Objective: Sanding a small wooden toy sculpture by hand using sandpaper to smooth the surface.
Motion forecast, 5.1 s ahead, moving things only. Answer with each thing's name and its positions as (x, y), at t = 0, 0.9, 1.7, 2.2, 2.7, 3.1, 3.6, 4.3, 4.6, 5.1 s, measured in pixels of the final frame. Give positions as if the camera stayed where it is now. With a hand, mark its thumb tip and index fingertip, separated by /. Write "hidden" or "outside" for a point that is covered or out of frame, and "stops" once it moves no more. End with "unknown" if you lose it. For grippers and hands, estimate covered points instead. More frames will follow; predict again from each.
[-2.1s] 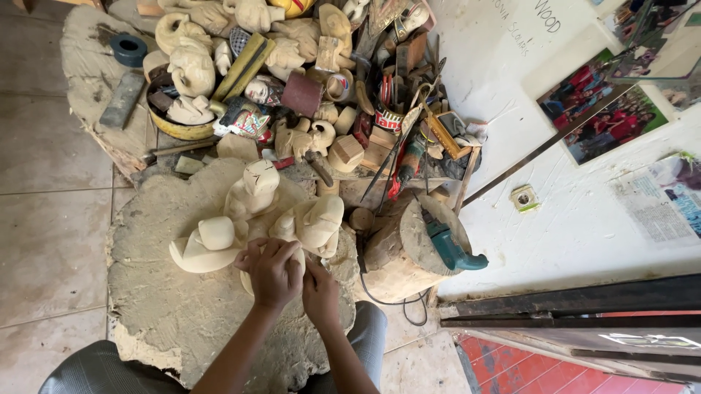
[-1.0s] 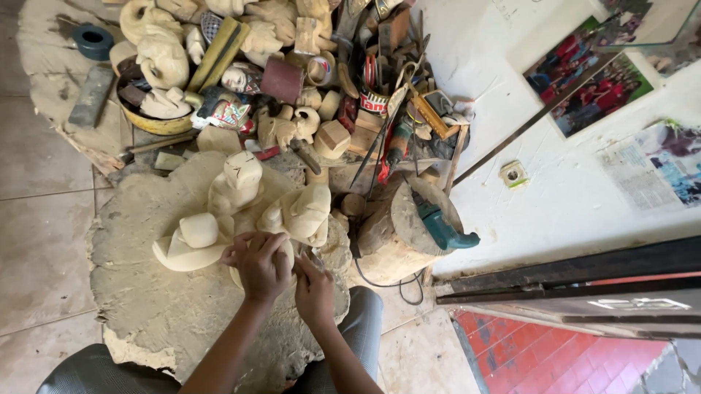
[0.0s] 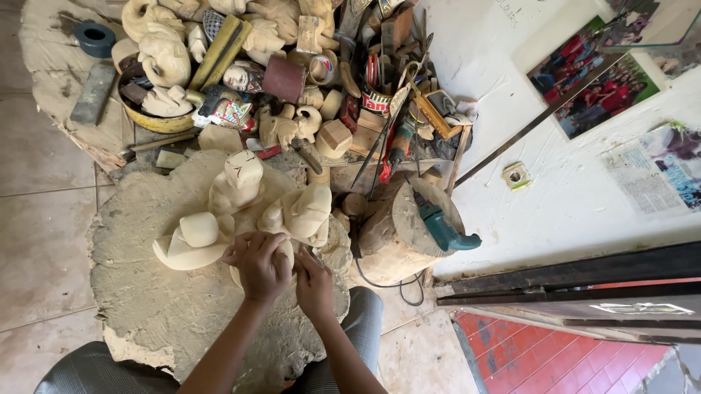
dark piece of sandpaper: (308, 255) (302, 251) (301, 248) (302, 249) (303, 250) (307, 260) (318, 268) (308, 257) (317, 260) (312, 251)
small pale wooden figurine with round base: (262, 264) (262, 263) (259, 263) (260, 263) (260, 264) (261, 263) (274, 264) (270, 256) stops
left hand: (279, 252)/(285, 239) (278, 250)/(284, 241) (276, 252)/(284, 237) (275, 251)/(284, 240) (276, 251)/(284, 240) (275, 252)/(284, 240) (244, 230)/(257, 215) (287, 239)/(300, 223) (286, 234)/(300, 219) (287, 238)/(298, 232)
right hand: (298, 263)/(290, 259) (294, 258)/(284, 249) (294, 256)/(287, 245) (294, 258)/(286, 252) (294, 255)/(287, 247) (301, 269)/(295, 263) (329, 265)/(322, 259) (297, 258)/(287, 252) (316, 279)/(306, 273) (316, 262)/(302, 251)

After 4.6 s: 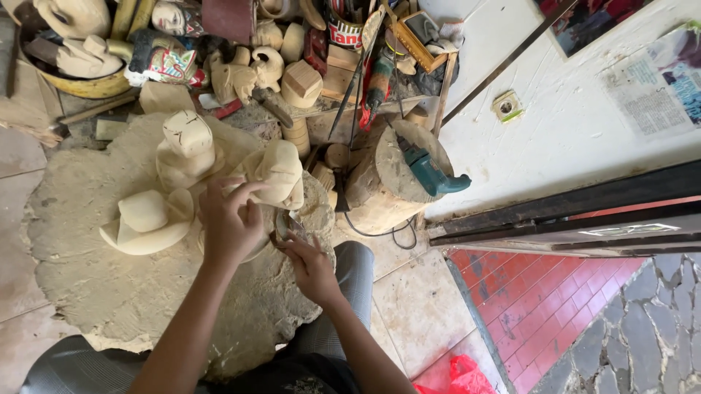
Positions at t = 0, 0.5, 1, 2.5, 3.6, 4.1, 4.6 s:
dark piece of sandpaper: (288, 228) (281, 218) (277, 232) (274, 241) (264, 217) (269, 216) (281, 227)
small pale wooden figurine with round base: (234, 230) (235, 229) (225, 250) stops
left hand: (248, 204)/(261, 186) (246, 210)/(258, 201) (222, 228)/(238, 228) (242, 209)/(241, 207) (239, 217)/(250, 222) stops
right hand: (289, 249)/(277, 244) (287, 230)/(269, 220) (280, 238)/(260, 232) (258, 245)/(256, 233) (256, 227)/(248, 227) (258, 228)/(246, 223) (261, 234)/(249, 235)

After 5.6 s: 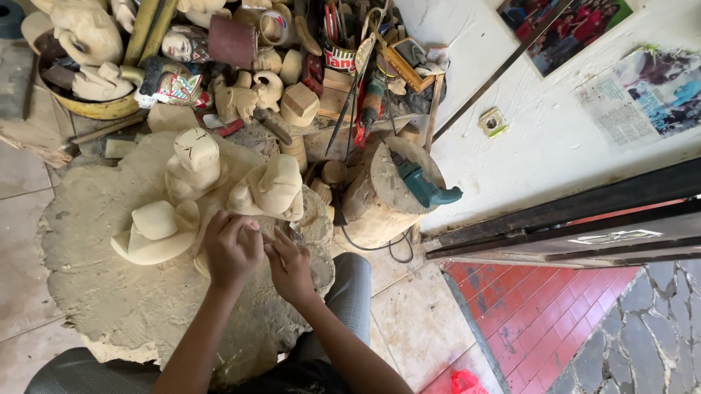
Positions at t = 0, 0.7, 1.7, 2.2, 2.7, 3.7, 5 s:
dark piece of sandpaper: (284, 238) (277, 231) (276, 228) (274, 229) (273, 228) (274, 227) (283, 233)

